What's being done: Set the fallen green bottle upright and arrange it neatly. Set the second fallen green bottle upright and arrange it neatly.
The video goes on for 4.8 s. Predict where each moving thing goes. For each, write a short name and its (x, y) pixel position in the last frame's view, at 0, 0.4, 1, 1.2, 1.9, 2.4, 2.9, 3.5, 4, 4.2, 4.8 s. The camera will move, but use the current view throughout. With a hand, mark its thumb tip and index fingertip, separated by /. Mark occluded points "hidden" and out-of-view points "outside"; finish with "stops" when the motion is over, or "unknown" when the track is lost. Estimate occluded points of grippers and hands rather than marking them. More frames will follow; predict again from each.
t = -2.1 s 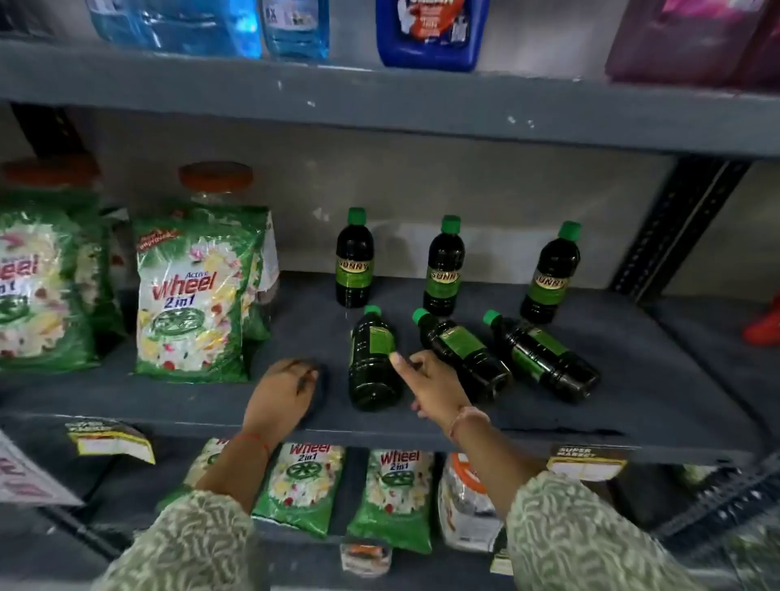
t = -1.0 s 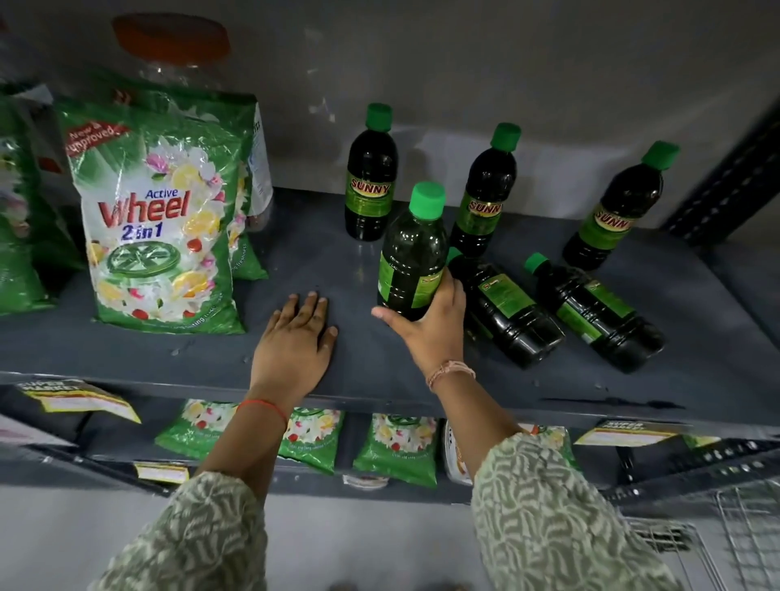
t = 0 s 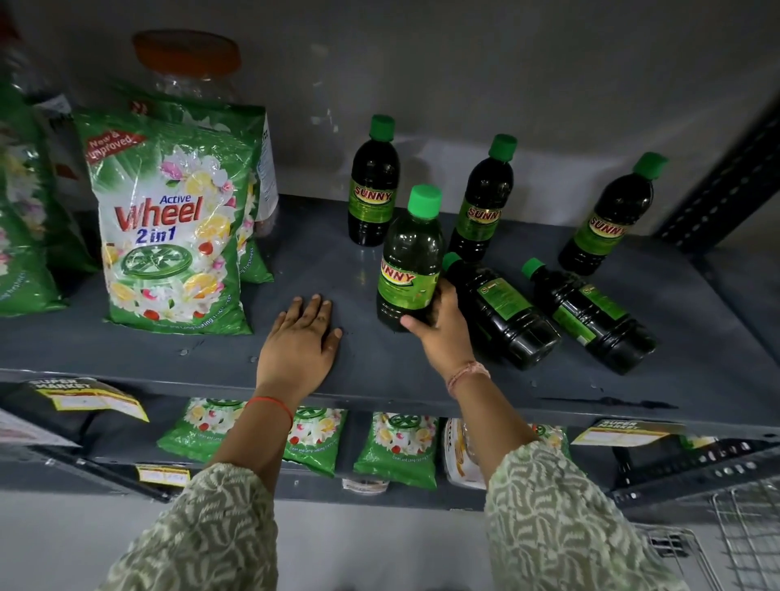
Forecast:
dark Sunny bottle with green cap: (411, 264) (410, 262) (411, 266) (419, 291) (426, 328) stops
dark Sunny bottle with green cap: (502, 312) (502, 312) (502, 312) (502, 312) (502, 312) (500, 266) (499, 273) (492, 267) (497, 289) (500, 317) (507, 334)
left hand: (336, 326)/(325, 294) (336, 326)/(325, 294) (338, 325)/(329, 294) (338, 326)/(331, 296) (343, 326)/(334, 297) (355, 329)/(347, 299) (355, 328)/(348, 298) (353, 329)/(348, 300) (353, 328)/(346, 301) (355, 331)/(346, 301) (357, 338)/(349, 309)
right hand: (401, 321)/(423, 281) (381, 317)/(418, 283) (394, 323)/(414, 290) (402, 352)/(424, 320) (463, 354)/(513, 308) (465, 292)/(518, 278) (467, 316)/(512, 276) (470, 301)/(501, 285) (476, 351)/(493, 311) (479, 382)/(495, 335) (529, 383)/(556, 330)

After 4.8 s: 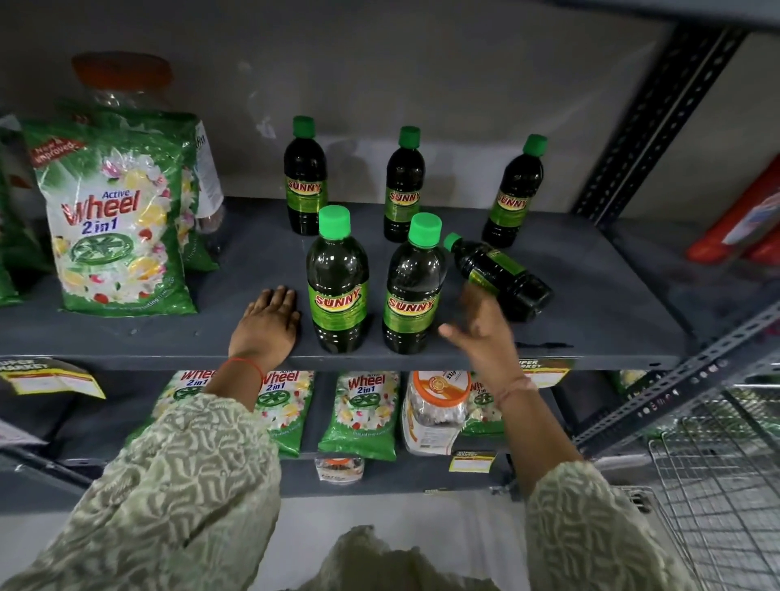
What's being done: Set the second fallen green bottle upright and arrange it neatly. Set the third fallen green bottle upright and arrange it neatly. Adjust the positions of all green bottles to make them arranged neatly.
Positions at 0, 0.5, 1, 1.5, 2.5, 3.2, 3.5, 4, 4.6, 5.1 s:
dark Sunny bottle with green cap: (500, 277) (474, 250) (475, 246) (475, 243) (471, 248) (485, 286) (485, 287) (481, 288) (561, 294) (568, 294)
left hand: (295, 311)/(289, 288) (296, 313)/(293, 288) (298, 313)/(294, 287) (300, 313)/(295, 286) (299, 313)/(295, 285) (300, 313)/(294, 287) (298, 309)/(292, 288) (432, 364)/(377, 322) (439, 344)/(401, 325) (443, 346)/(403, 324)
right hand: (436, 330)/(460, 286) (459, 282)/(498, 272) (437, 287)/(487, 260) (436, 285)/(485, 265) (439, 301)/(482, 267) (462, 341)/(485, 309) (462, 343)/(484, 312) (449, 345)/(491, 307) (523, 347)/(556, 319) (528, 350)/(567, 318)

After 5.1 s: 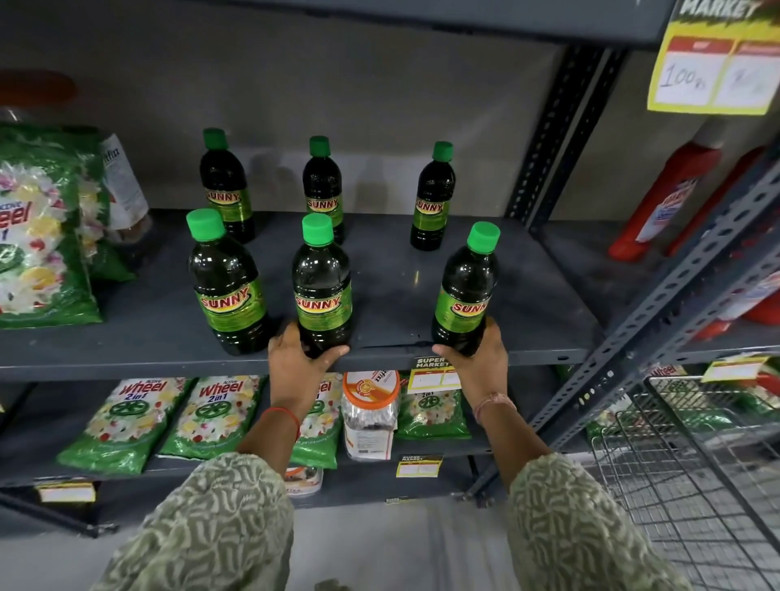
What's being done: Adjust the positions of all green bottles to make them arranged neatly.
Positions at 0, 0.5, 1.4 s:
dark Sunny bottle with green cap: (227, 289) (228, 289) (165, 289)
left hand: (348, 346)/(312, 327) (269, 341)/(219, 305) (209, 346)/(169, 308)
right hand: (433, 347)/(474, 316) (309, 353)/(349, 303) (307, 351)/(338, 320)

